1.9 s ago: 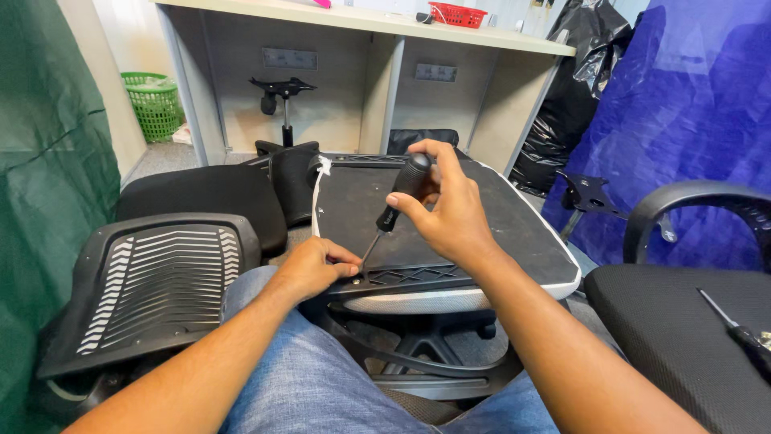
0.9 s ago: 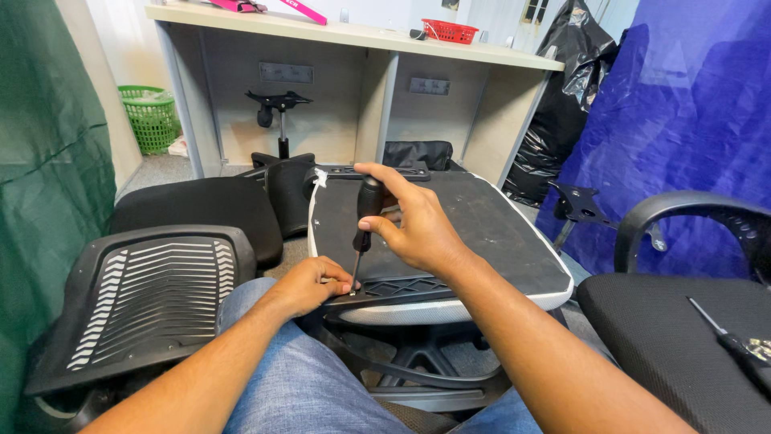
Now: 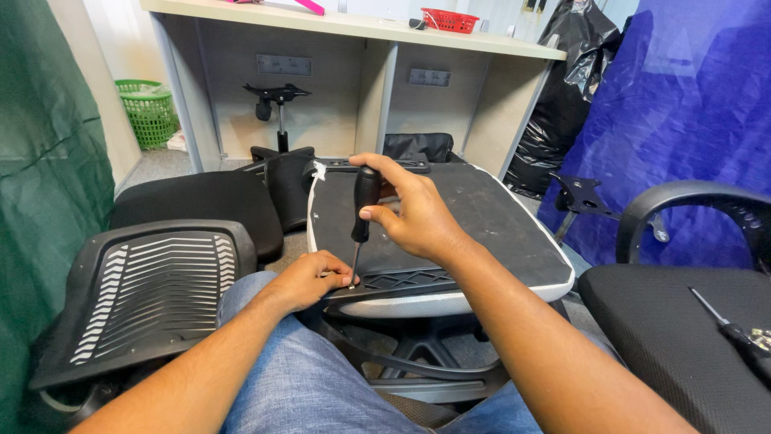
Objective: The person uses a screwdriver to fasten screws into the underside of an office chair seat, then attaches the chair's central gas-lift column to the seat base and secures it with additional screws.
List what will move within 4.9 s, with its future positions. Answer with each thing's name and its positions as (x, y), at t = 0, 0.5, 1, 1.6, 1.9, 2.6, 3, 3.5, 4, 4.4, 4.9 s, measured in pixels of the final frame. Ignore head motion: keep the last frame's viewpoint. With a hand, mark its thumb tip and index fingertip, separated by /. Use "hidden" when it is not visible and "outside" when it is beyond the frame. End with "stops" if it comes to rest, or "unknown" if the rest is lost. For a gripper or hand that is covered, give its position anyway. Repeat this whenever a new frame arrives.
right hand: (361, 212)/(352, 159) (363, 209)/(351, 155) (358, 212)/(343, 157) (365, 213)/(354, 162) (362, 215)/(344, 163) (349, 217)/(339, 165) (368, 194)/(362, 150) (366, 198)/(361, 157) (359, 208)/(345, 159) (359, 201)/(369, 164) (365, 203)/(354, 159)

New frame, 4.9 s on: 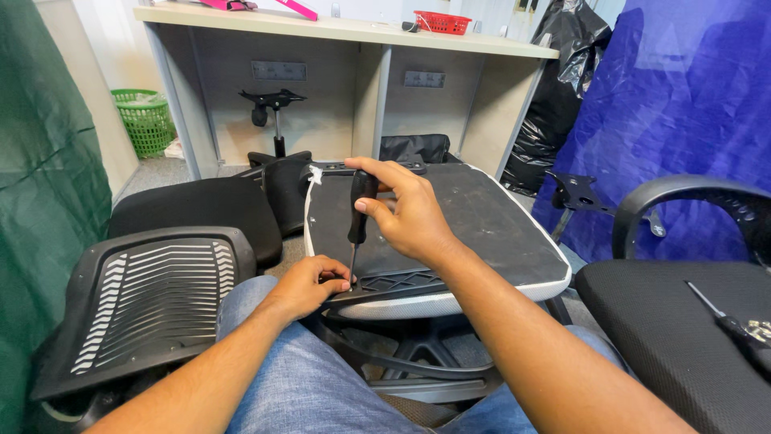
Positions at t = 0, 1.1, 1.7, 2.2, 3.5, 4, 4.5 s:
right hand: (359, 206)/(347, 162) (362, 212)/(349, 169) (351, 213)/(341, 171) (343, 212)/(356, 171) (352, 211)/(343, 165) (351, 210)/(351, 168) (352, 202)/(382, 174)

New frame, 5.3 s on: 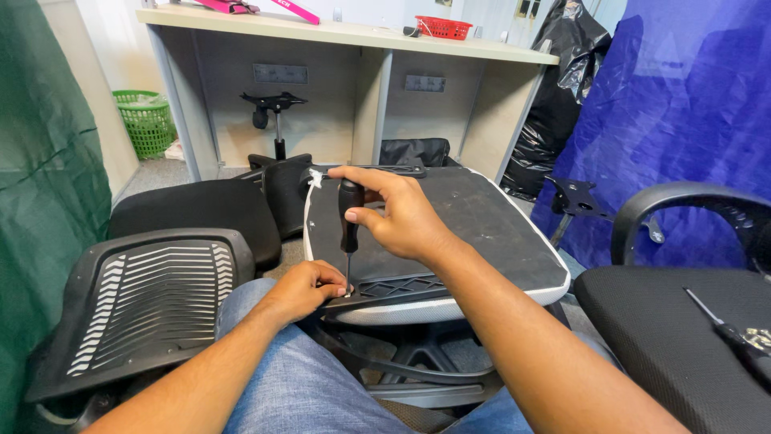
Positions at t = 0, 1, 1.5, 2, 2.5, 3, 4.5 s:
black-handled screwdriver: (349, 233) (358, 234) (362, 232) (360, 231) (361, 231) (357, 235) (459, 217)
small silver screw: (348, 294) (347, 295) (351, 294) (352, 294) (348, 293) (352, 295) (360, 268)
left hand: (343, 292)/(345, 288) (343, 291)/(346, 289) (359, 292)/(347, 275) (356, 295)/(343, 284) (350, 297)/(340, 289) (347, 318)/(345, 290) (347, 315)/(350, 289)
right hand: (350, 217)/(332, 170) (350, 214)/(357, 175) (363, 203)/(365, 161) (358, 209)/(349, 173) (362, 213)/(351, 168) (353, 217)/(342, 183) (484, 192)/(493, 177)

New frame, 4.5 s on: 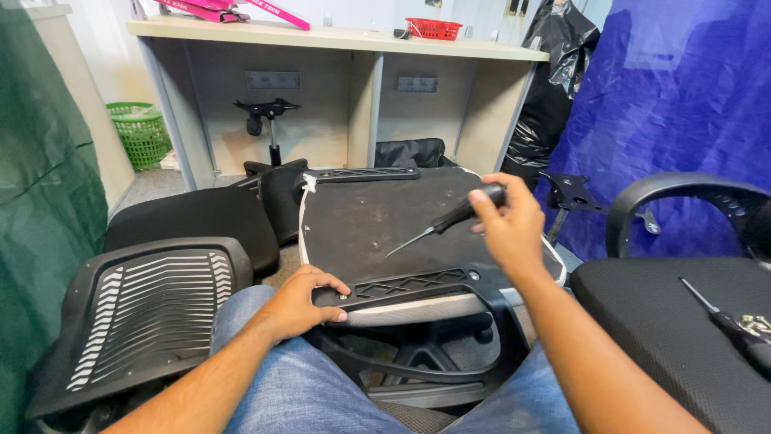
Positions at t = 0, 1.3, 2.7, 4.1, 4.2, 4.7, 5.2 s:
black-handled screwdriver: (451, 219) (686, 325) stops
white-edged chair seat with armrests: (419, 240) (426, 239) (412, 242) (404, 252) stops
left hand: (343, 320)/(346, 295) (309, 279)/(279, 259) (328, 261)/(310, 263) (324, 254)/(301, 241) (325, 253)/(305, 240) (315, 244)/(292, 234) (317, 246)/(295, 236)
right hand: (474, 193)/(483, 179) (553, 275)/(570, 260) (485, 286)/(501, 269) (493, 267)/(519, 239) (484, 259)/(518, 231) (471, 266)/(514, 239) (473, 264)/(512, 247)

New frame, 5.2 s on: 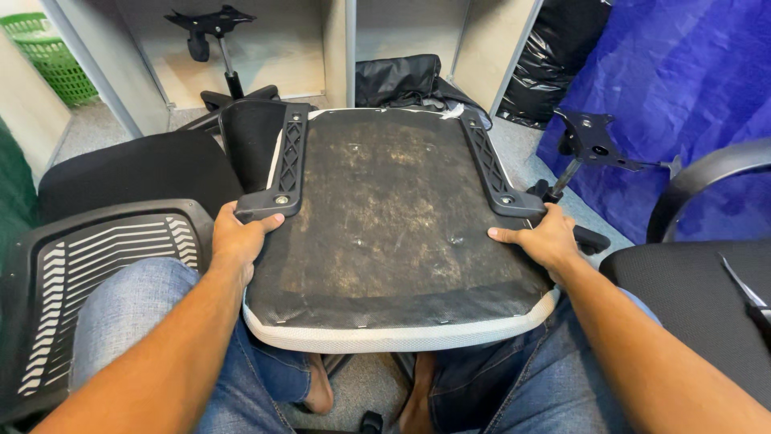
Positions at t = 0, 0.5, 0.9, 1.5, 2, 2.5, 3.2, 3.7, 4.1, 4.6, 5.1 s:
white-edged chair seat with armrests: (395, 217) (396, 221) (397, 215) (395, 212) (398, 214) (402, 213) (388, 226) (381, 227) stops
chair base with gas-lift column and mounting plate: (571, 169) (571, 169) (571, 169) (571, 169) (571, 169) (571, 169) (571, 169) (577, 184) (543, 169) (517, 180) (516, 191)
left hand: (281, 218)/(251, 203) (284, 218)/(250, 206) (288, 217)/(242, 198) (287, 219)/(246, 198) (290, 219)/(241, 196) (380, 188)/(376, 154) (443, 191)/(440, 165) (439, 193)/(437, 168) (438, 193)/(436, 170) (438, 191)/(435, 168) (439, 187)/(433, 167)
right hand: (490, 236)/(543, 207) (490, 238)/(547, 212) (491, 236)/(557, 211) (488, 221)/(549, 201) (495, 223)/(554, 206) (498, 197)/(532, 165) (620, 172)/(617, 197) (611, 191)/(612, 191) (542, 195)/(539, 184) (520, 184)/(501, 187) (529, 177)/(505, 180)

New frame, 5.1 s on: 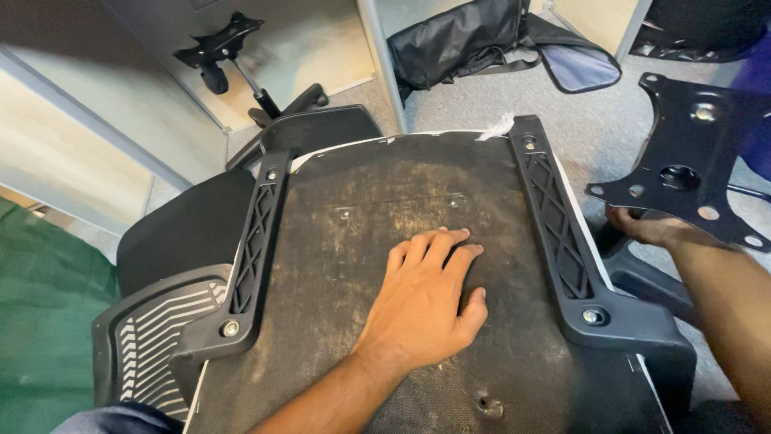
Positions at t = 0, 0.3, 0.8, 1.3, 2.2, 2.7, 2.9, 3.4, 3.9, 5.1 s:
chair base with gas-lift column and mounting plate: (657, 199) (682, 215) (759, 170) (727, 103) (411, 222) (366, 299) (362, 315) (396, 275) (377, 290) (368, 311)
left hand: (479, 296)/(472, 251) (473, 295)/(466, 249) (474, 303)/(469, 256) (475, 355)/(448, 274) (250, 391)/(267, 287) (250, 377)/(239, 334) (255, 381)/(244, 343) (269, 376)/(256, 347) (262, 360)/(257, 338) (329, 407)/(302, 360)
right hand: (683, 176)/(636, 181) (705, 171)/(664, 173) outside/(741, 73) outside/(703, 12) (404, 207)/(430, 127) (422, 279)/(340, 157) (436, 306)/(319, 176) (736, 188)/(524, 122) (371, 246)/(394, 190) (338, 188)/(355, 210)

